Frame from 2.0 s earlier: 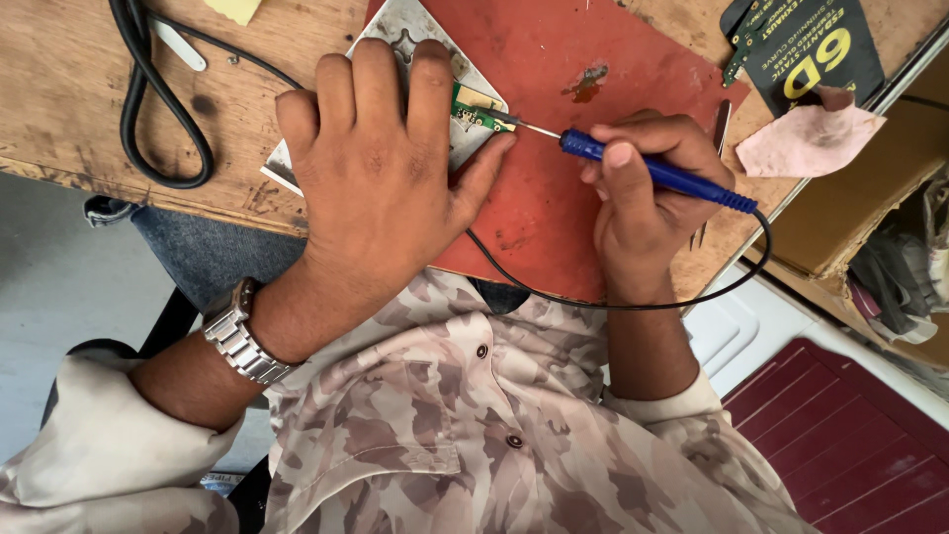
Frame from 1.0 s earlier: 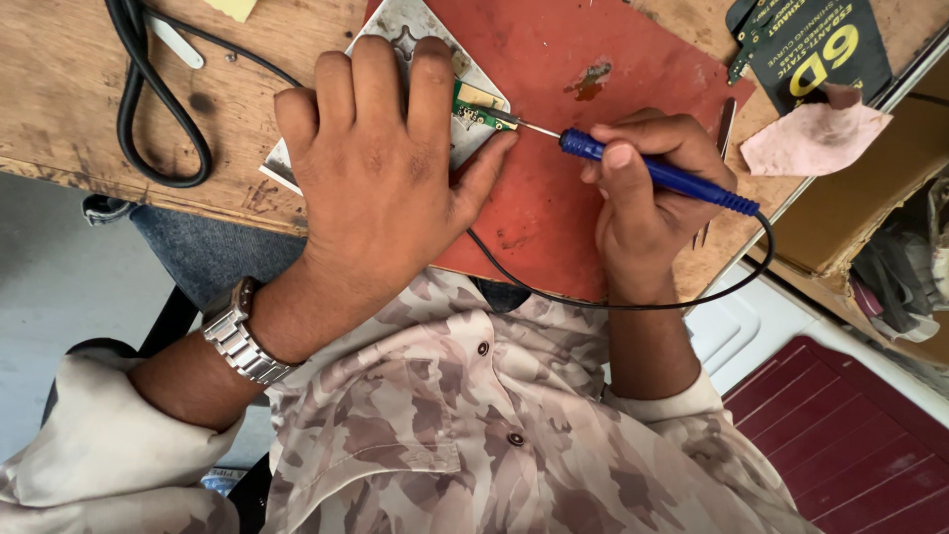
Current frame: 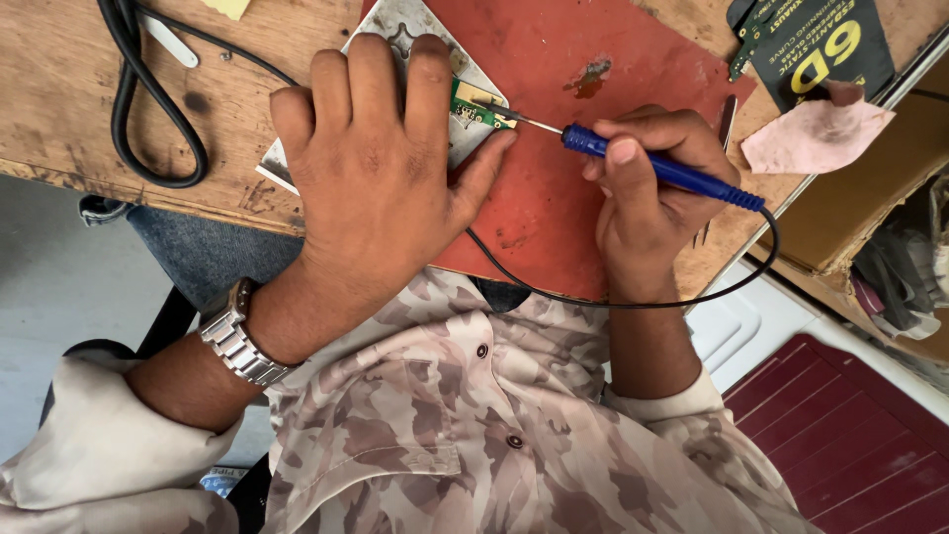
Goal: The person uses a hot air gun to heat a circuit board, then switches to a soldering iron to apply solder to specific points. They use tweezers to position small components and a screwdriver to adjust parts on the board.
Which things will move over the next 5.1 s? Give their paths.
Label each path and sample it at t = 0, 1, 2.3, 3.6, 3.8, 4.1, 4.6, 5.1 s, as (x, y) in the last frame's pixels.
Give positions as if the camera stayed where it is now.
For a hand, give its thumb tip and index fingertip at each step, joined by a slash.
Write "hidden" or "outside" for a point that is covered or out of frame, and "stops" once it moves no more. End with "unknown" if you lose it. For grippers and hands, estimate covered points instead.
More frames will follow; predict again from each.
blue soldering iron: (627, 154) (622, 158) (615, 157) (622, 161) (622, 161) (615, 163) (609, 176) (612, 177)
right hand: (622, 137)/(617, 138) (617, 140)/(615, 146) (616, 143)/(616, 139) (622, 145)/(618, 145) (623, 147)/(621, 148) (617, 148)/(612, 150) (608, 160)/(605, 159) (610, 161)/(605, 157)

